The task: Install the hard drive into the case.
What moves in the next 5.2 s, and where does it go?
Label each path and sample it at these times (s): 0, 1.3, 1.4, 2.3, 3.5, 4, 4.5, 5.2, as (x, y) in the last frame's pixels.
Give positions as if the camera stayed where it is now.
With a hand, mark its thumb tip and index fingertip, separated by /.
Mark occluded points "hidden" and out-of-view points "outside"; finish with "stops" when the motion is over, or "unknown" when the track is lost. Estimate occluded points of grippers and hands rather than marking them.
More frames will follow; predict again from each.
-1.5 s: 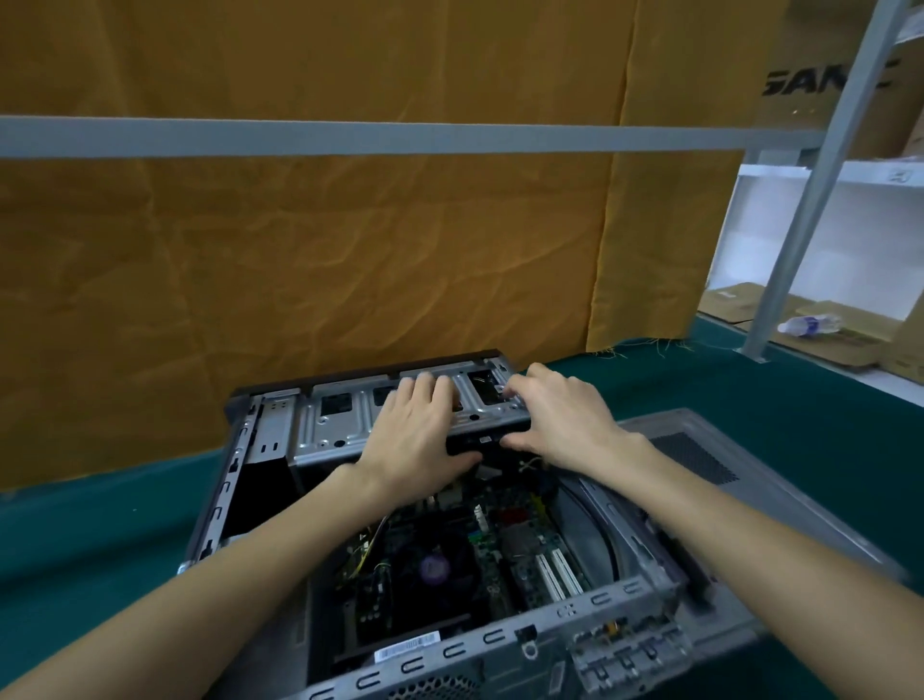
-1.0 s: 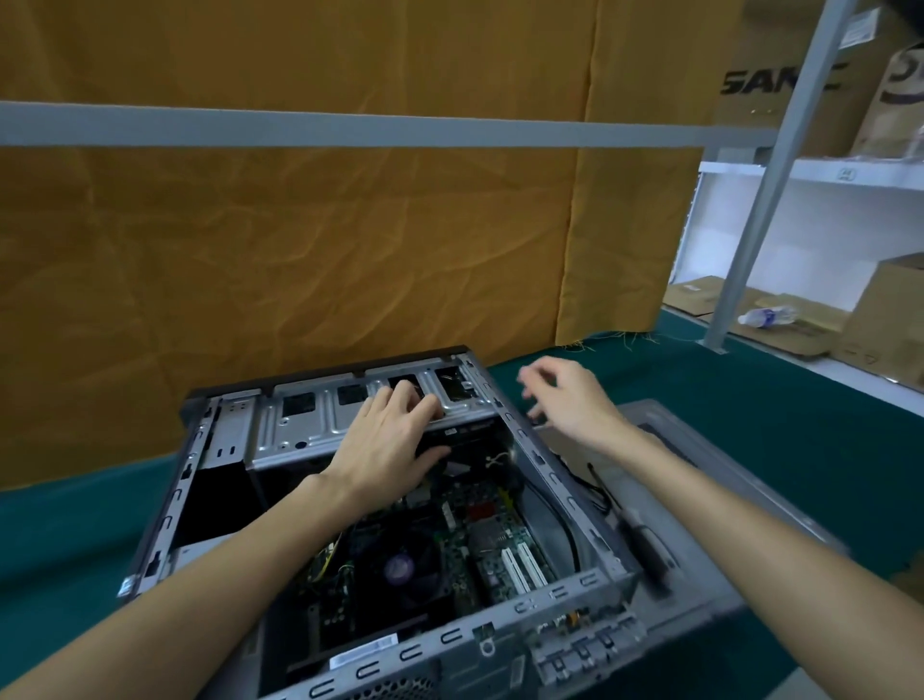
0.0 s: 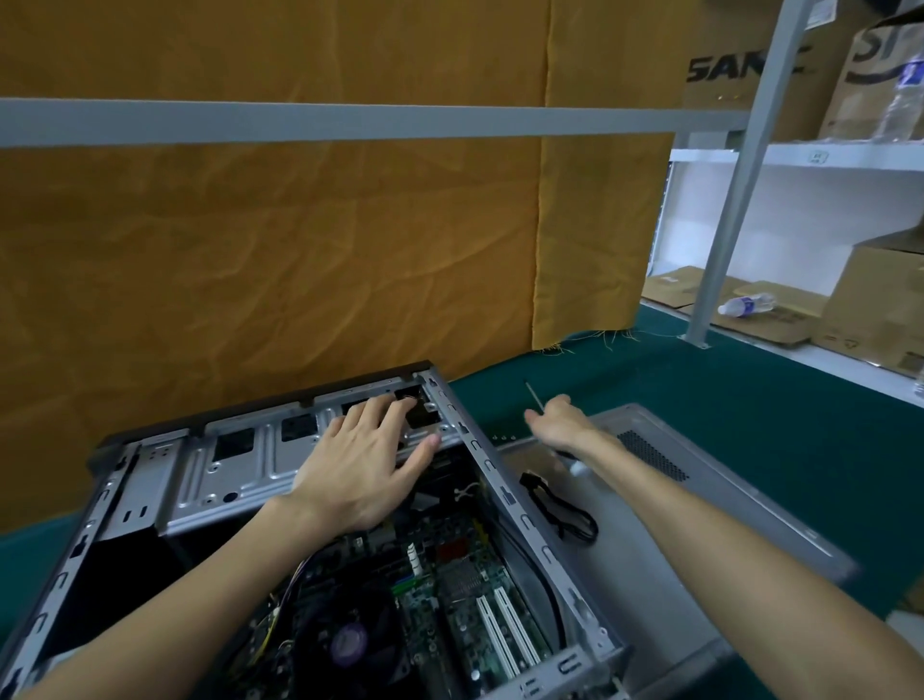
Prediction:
grey and white screwdriver: (562, 440) (362, 398) (343, 400) (308, 421) (312, 289) (264, 305) (274, 314) (269, 322)
small screw: hidden (359, 347) (346, 346) (284, 350) (341, 413) (349, 427) (346, 428) (328, 429)
left hand: (433, 435)/(413, 394) (350, 352)/(359, 343) (339, 353)/(349, 348) (276, 338)/(292, 339) (351, 422)/(345, 402) (325, 426)/(347, 403) (323, 428)/(344, 402) (365, 491)/(386, 505)
right hand: (531, 414)/(551, 415) (350, 348)/(338, 352) (352, 356)/(342, 371) (335, 422)/(326, 390) (339, 274)/(356, 269) (291, 291)/(301, 269) (297, 298)/(308, 274) (307, 317)/(293, 278)

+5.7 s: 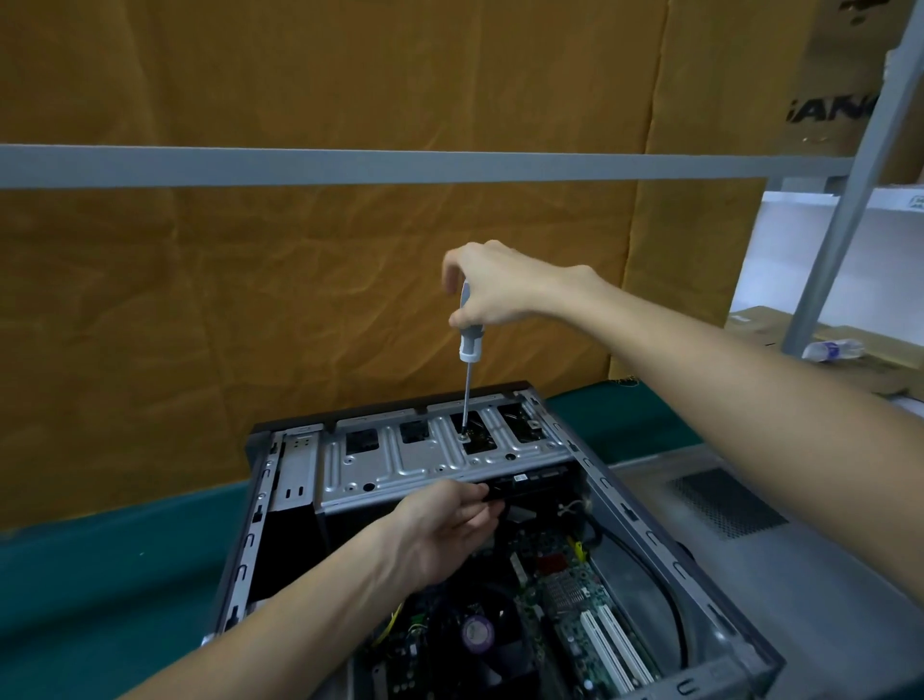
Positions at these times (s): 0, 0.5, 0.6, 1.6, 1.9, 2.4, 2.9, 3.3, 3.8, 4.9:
grey and white screwdriver: (471, 338) (465, 341) (467, 342) (467, 341) (468, 343) (461, 344) (464, 346) (467, 344) (461, 347) (454, 349)
right hand: (447, 318)/(457, 299) (449, 325)/(446, 299) (438, 320)/(451, 304) (450, 328)/(449, 302) (443, 320)/(456, 303) (437, 323)/(453, 312) (440, 329)/(456, 313) (437, 324)/(456, 304) (429, 329)/(452, 318) (404, 311)/(432, 320)

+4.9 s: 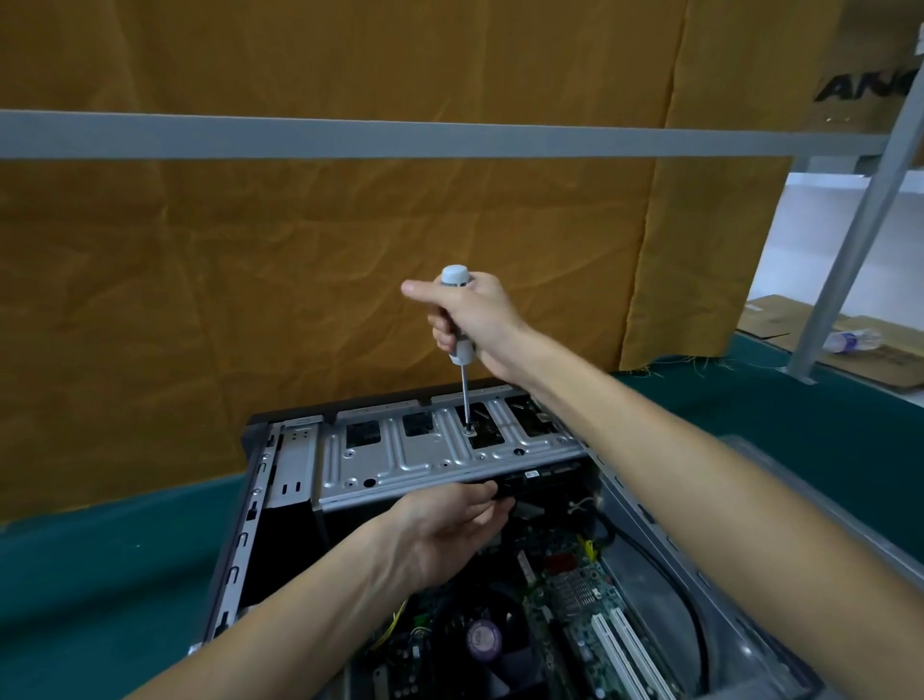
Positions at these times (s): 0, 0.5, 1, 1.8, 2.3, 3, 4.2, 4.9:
grey and white screwdriver: (461, 338) (470, 340) (464, 342) (485, 333) (565, 280) (623, 454) (576, 355) (587, 364)
small screw: hidden hidden hidden hidden hidden hidden (499, 327) (482, 383)
left hand: (502, 498)/(507, 498) (502, 499)/(506, 500) (504, 499)/(506, 500) (493, 481)/(499, 495) (494, 426)/(502, 426) (488, 424)/(490, 417) (490, 338)/(499, 320) (480, 371)/(478, 363)
right hand: (407, 297)/(437, 306) (429, 307)/(463, 318) (425, 309)/(454, 322) (434, 291)/(472, 306) (513, 235)/(533, 236) (617, 444)/(608, 446) (497, 331)/(510, 323) (612, 315)/(608, 330)

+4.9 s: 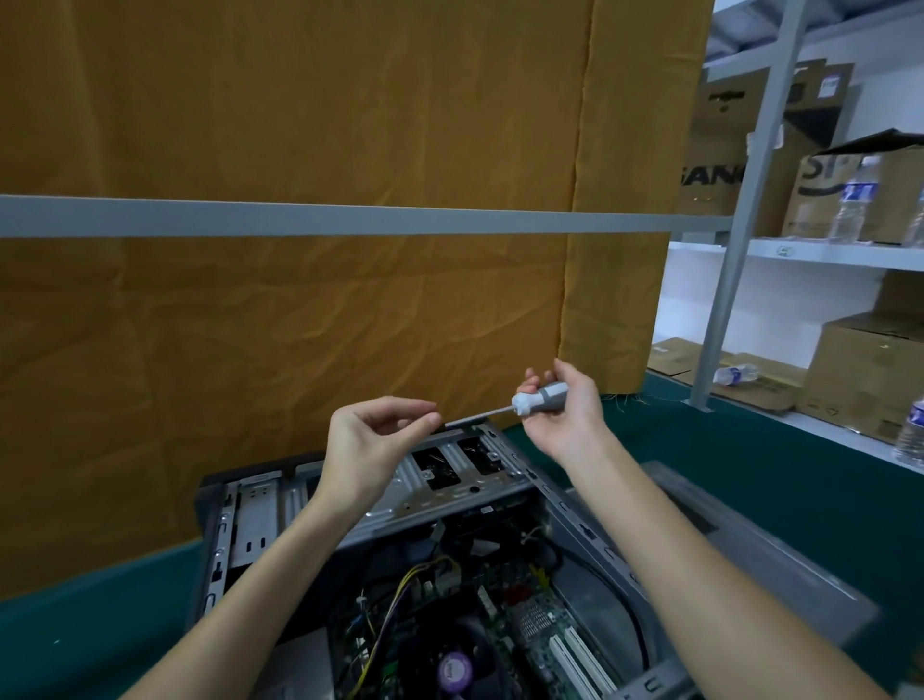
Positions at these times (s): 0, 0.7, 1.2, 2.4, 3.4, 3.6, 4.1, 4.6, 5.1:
grey and white screwdriver: (527, 404) (533, 397) (519, 359) (498, 369) (505, 371) stops
small screw: (440, 426) (442, 427) (488, 438) (495, 456) stops
left hand: (437, 416)/(435, 408) (443, 438)/(442, 419) (489, 442)/(491, 425) (508, 528)/(490, 436) (512, 520)/(493, 443) stops
right hand: (544, 362)/(542, 375) (546, 355)/(552, 368) (498, 328)/(506, 328) (463, 336)/(487, 313) (494, 352)/(496, 335) (487, 359)/(495, 338) (491, 364)/(491, 337) (498, 363)/(503, 346) (494, 358)/(509, 349)

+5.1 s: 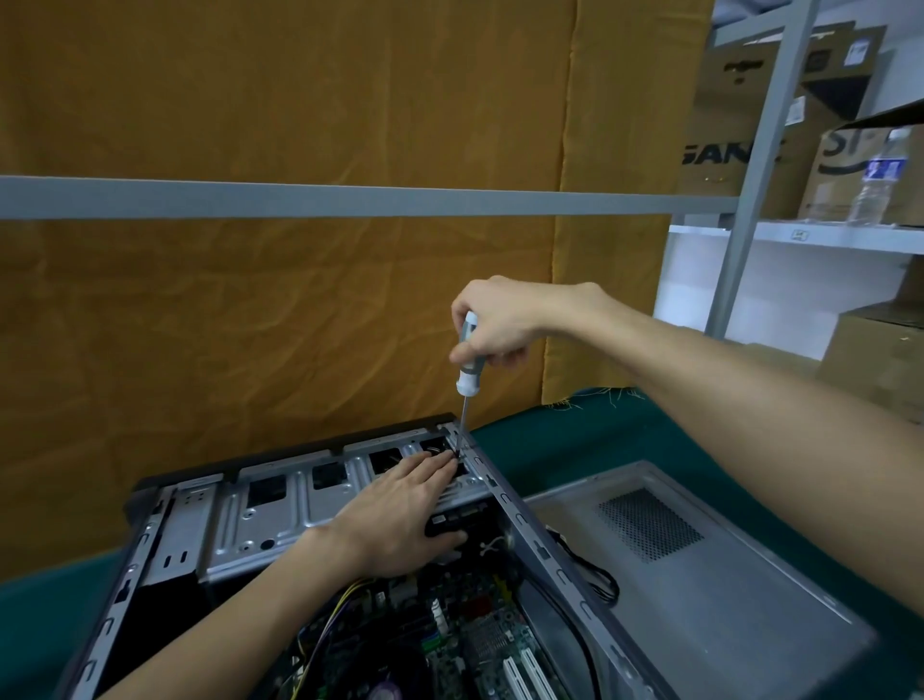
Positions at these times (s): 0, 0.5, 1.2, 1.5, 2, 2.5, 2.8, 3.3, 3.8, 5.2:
grey and white screwdriver: (469, 371) (456, 369) (451, 373) (440, 372) (453, 373) (450, 375) (473, 358) (541, 488) (525, 439) (511, 413)
left hand: (468, 530)/(459, 446) (469, 531)/(459, 446) (468, 534)/(460, 447) (475, 520)/(459, 445) (476, 518)/(459, 446) (476, 519)/(458, 446) (466, 484)/(451, 452) (463, 480)/(451, 455) (462, 469)/(454, 446) (387, 464)/(387, 453)
right hand: (452, 355)/(470, 344) (446, 358)/(458, 344) (415, 328)/(432, 346) (390, 353)/(416, 360) (417, 341)/(432, 352) (408, 348)/(429, 359) (412, 335)/(435, 340) (528, 487)/(525, 489) (490, 442)/(504, 447) (530, 375)/(533, 383)

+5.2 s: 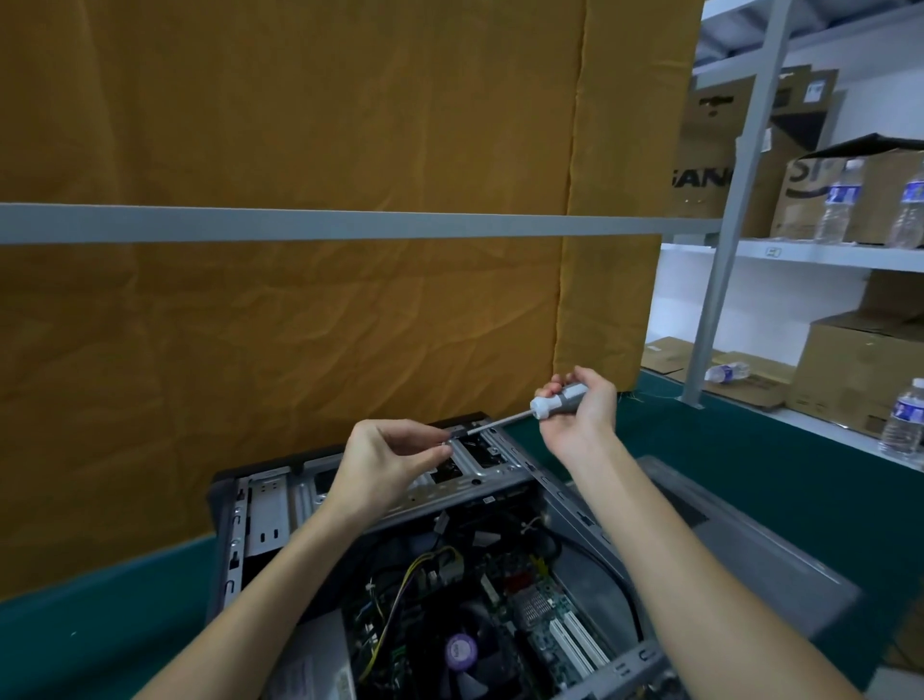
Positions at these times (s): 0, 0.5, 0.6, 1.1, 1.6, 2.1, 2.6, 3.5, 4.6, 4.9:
grey and white screwdriver: (547, 406) (531, 410) (532, 412) (502, 396) (452, 387) (437, 388) (433, 389) (448, 391) (451, 396) (440, 395)
small screw: (452, 439) (445, 441) (447, 442) (444, 477) (445, 484) (444, 487) hidden hidden (447, 487) (446, 487)
left hand: (453, 447)/(451, 439) (445, 447)/(444, 437) (446, 449)/(445, 439) (438, 484)/(446, 464) (428, 476)/(444, 463) (446, 457)/(452, 464) (447, 458)/(455, 440) (460, 442)/(465, 433) (448, 446)/(457, 444) (439, 445)/(453, 441)
right hand: (562, 373)/(566, 379) (549, 376)/(549, 383) (548, 377)/(549, 385) (493, 357)/(501, 360) (426, 354)/(434, 355) (421, 357)/(421, 352) (414, 368)/(415, 354) (428, 363)/(422, 349) (429, 366)/(430, 366) (420, 363)/(417, 357)

